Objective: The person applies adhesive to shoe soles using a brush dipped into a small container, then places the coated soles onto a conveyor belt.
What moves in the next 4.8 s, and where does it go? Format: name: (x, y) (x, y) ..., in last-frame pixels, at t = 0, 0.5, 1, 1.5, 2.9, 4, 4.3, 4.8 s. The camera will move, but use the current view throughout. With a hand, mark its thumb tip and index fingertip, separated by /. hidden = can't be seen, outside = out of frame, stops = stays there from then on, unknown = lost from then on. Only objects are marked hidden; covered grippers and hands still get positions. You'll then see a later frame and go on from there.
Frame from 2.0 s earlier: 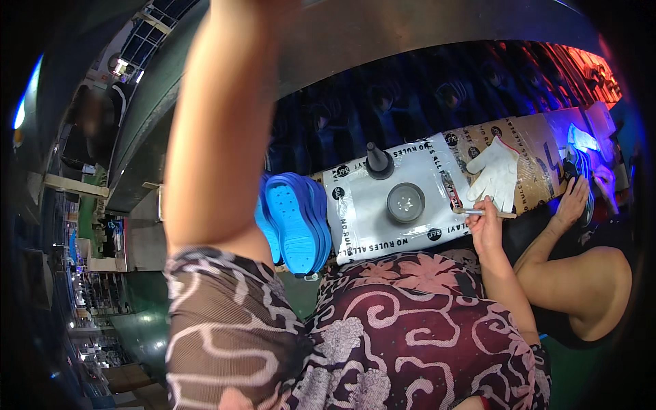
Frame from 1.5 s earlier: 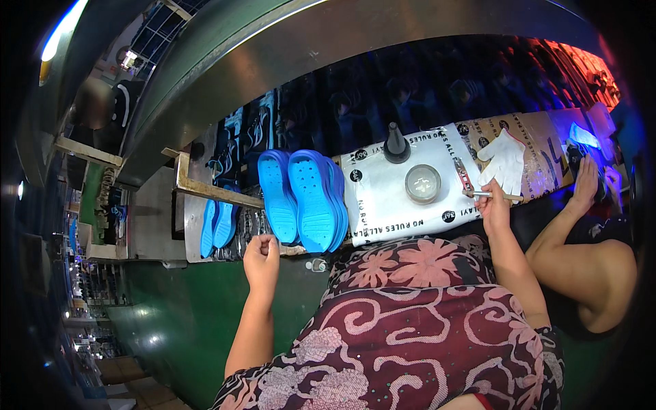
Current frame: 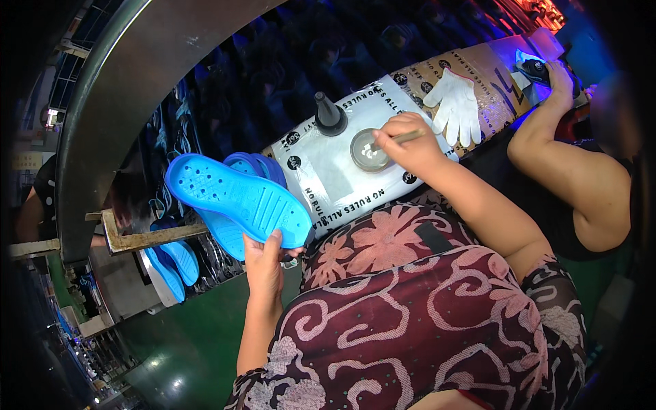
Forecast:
wooden-handled glue brush: (396, 140) (423, 127) (404, 188) (421, 181) (428, 188) (486, 157) (477, 156) (432, 127)
blue shoe sole: (239, 200) (244, 150) (245, 133) (249, 135) (234, 146) hidden hidden hidden
left hand: (276, 229)/(267, 216) (296, 189)/(281, 176) (319, 182)/(292, 161) (322, 190)/(294, 167) (324, 192)/(308, 176) unknown
right hand: (377, 135)/(385, 144) (403, 111)/(396, 131) (368, 182)/(378, 181) (382, 173)/(396, 178) (394, 177)/(395, 185) (477, 138)/(461, 152) (465, 142)/(452, 157) (414, 114)/(406, 132)

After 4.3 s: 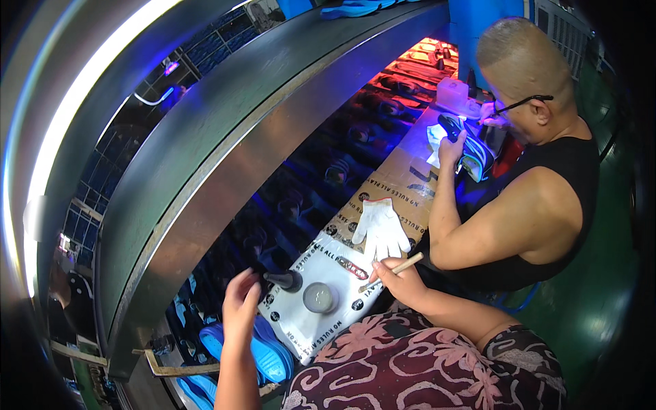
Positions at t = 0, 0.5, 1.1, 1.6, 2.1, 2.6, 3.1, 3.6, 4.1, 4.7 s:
wooden-handled glue brush: (393, 271) (348, 266) (325, 280) (324, 282) (342, 275) (315, 322) (316, 319) (317, 322) (316, 324) (354, 296)
blue shoe sole: (215, 342) (215, 342) (215, 342) (210, 352) (221, 315) (228, 307) (232, 310) (226, 317) (260, 322) (205, 306)
left hand: (259, 287)/(249, 271) (250, 370)/(236, 368) (239, 375)/(236, 375) (227, 373)/(230, 364) (268, 331)/(263, 323) (283, 331)/(271, 322) (282, 334)/(273, 328) (282, 335)/(274, 329) (284, 335)/(269, 326) (252, 339)/(234, 317)
right hand: (375, 267)/(373, 281) (331, 264)/(334, 276) (312, 273)/(322, 284) (310, 278)/(322, 284) (330, 261)/(331, 277) (294, 323)/(303, 321) (296, 320)/(306, 319) (295, 326)/(307, 324) (290, 329)/(303, 326) (332, 291)/(337, 300)

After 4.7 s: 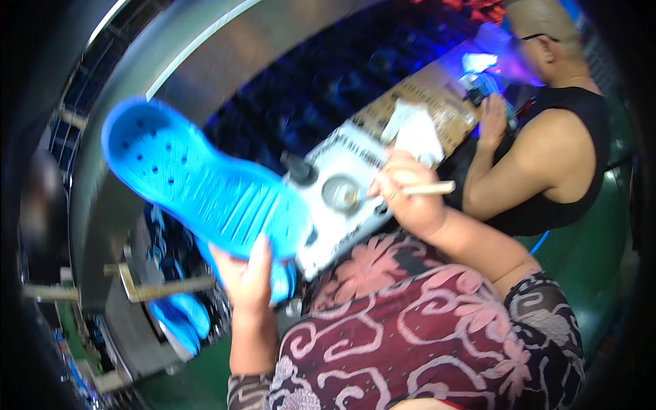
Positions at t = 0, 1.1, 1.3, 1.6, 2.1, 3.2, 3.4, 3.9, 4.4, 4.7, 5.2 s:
wooden-handled glue brush: (402, 192) (406, 184) (399, 189) (390, 195) (371, 196) (368, 232) (370, 235) (371, 229) (370, 236) (403, 192) (396, 180)
blue shoe sole: (281, 279) (281, 279) (281, 279) (238, 273) (220, 261) (223, 241) (223, 253) (234, 264) (236, 253) (196, 223) outside
left hand: (263, 246)/(238, 216) (256, 273)/(238, 258) (254, 274)/(239, 269) (250, 285)/(240, 282) (281, 268)/(261, 251) (296, 254)/(282, 245) (294, 253)/(275, 242) (298, 254)/(261, 232) (300, 250)/(266, 225) (268, 260)/(234, 228) outside
right hand: (376, 182)/(379, 197) (392, 171)/(389, 190) unknown

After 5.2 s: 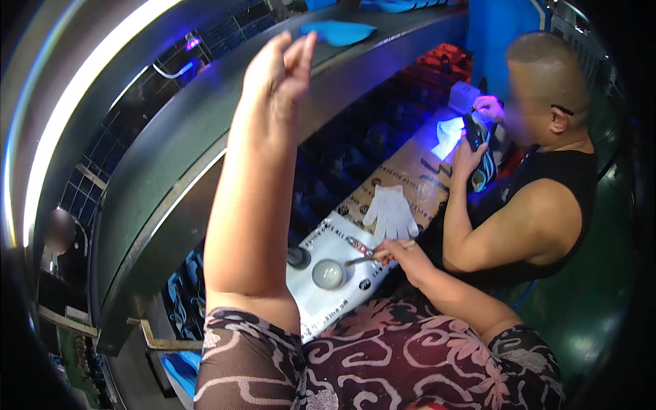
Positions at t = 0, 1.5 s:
wooden-handled glue brush: (379, 255) (338, 287)
left hand: (286, 36)/(294, 43) (159, 201)/(149, 191)
right hand: (385, 243)/(377, 255) (413, 185)/(389, 197)

